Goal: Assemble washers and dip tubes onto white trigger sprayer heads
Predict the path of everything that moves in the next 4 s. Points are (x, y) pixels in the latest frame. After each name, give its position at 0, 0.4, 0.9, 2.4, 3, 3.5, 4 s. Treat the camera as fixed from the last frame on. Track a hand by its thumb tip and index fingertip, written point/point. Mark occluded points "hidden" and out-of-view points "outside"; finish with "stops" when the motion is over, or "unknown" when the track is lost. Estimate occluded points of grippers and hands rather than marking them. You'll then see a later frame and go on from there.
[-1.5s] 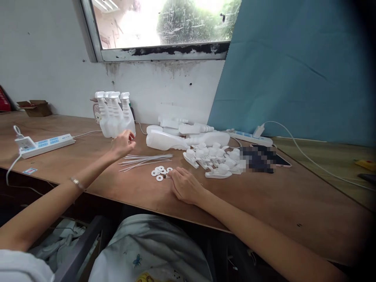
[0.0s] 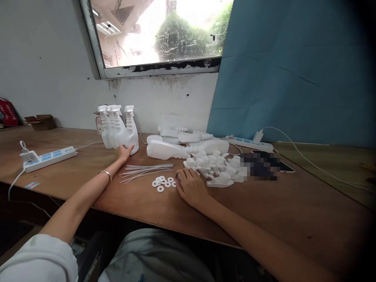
white plastic spray bottle: (132, 136) (127, 143) (132, 162) (118, 209) (127, 183) (121, 186) (112, 188)
white trigger sprayer head: (129, 110) (137, 101) (180, 160) (178, 191) (182, 184) (178, 185) (175, 191)
left hand: (134, 145)/(128, 150) (128, 157)/(117, 162) (114, 169)/(111, 160) (92, 163)/(98, 165) (105, 177)/(109, 156) (104, 166)/(113, 165) (98, 166)/(109, 165)
right hand: (179, 180)/(177, 176) (174, 183)/(175, 171) (193, 160)/(174, 164) (169, 194)/(170, 189) (173, 181)/(174, 180) (170, 185)/(170, 183) (165, 199)/(170, 196)

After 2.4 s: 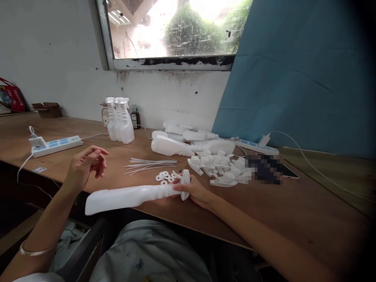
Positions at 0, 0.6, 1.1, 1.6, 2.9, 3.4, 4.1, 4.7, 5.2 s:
white plastic spray bottle: (126, 197) (136, 173) (129, 176) (121, 177) hidden (118, 153) (132, 149) (126, 152) (126, 152)
white trigger sprayer head: (185, 185) (189, 179) (185, 180) (183, 185) (192, 173) (189, 174) (187, 174) (189, 173) (183, 175)
thin white dip tube: hidden hidden hidden hidden (158, 147) (155, 151) (155, 157) (157, 152) (143, 143)
left hand: (102, 151)/(107, 155) (114, 167)/(118, 147) (112, 156)/(120, 156) (106, 155)/(116, 156) unknown
right hand: (174, 188)/(174, 184) (179, 176)/(179, 175) (175, 180)/(176, 177) (170, 192)/(175, 190) (186, 173)/(186, 177) (184, 175)/(185, 179) (181, 176)/(183, 174) (182, 172)/(186, 172) (179, 176)/(183, 168)

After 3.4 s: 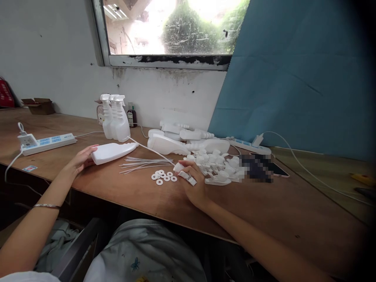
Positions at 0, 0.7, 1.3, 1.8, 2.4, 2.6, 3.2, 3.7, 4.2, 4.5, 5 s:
white plastic spray bottle: (113, 152) (127, 148) (121, 150) stops
white trigger sprayer head: (184, 173) (183, 173) (184, 171) (179, 174) (174, 201) (170, 202) (164, 188) stops
thin white dip tube: (151, 150) (150, 156) (152, 151) (138, 142) (162, 149) (165, 149) (194, 155) (196, 149) (199, 149) (202, 150) (175, 157)
left hand: (99, 150)/(100, 146) (125, 147)/(123, 141) (140, 167)/(140, 163) (167, 181)/(168, 168) (173, 194)/(176, 194) (171, 195)/(174, 198) (166, 180)/(168, 177) (165, 178)/(172, 189) (167, 182)/(170, 189) (167, 182)/(171, 189) (166, 181)/(171, 194)
right hand: (180, 173)/(180, 178) (177, 174)/(179, 173) (177, 171)/(181, 170) (174, 174)/(179, 167) (171, 176)/(166, 178) (168, 184)/(164, 183) (172, 177)/(171, 175) (172, 176)/(170, 177) (171, 178)/(171, 180) (172, 176)/(171, 178) (178, 167)/(177, 168)

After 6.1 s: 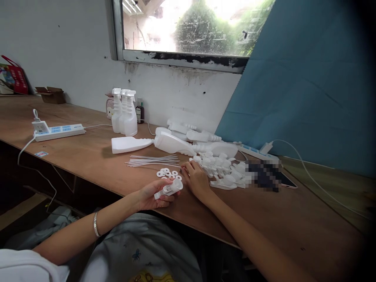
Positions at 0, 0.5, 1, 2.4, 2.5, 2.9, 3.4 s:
white trigger sprayer head: (169, 189) (169, 189) (169, 188) (169, 188) (168, 187) (164, 185) (159, 179)
small screwdriver: (184, 172) (184, 172) (184, 172) (178, 173) (178, 173) (210, 172) (189, 193)
left hand: (174, 183)/(177, 186) (173, 182)/(177, 186) (173, 181)/(177, 186) (174, 181)/(179, 191) (172, 179)/(178, 190) (169, 175)/(171, 179) (165, 171)/(168, 179)
right hand: (183, 168)/(181, 168) (181, 172)/(176, 167) (189, 175)/(186, 172) (176, 173)/(177, 172) (177, 172)/(178, 170) (213, 172)/(217, 171) (187, 196)/(188, 194)

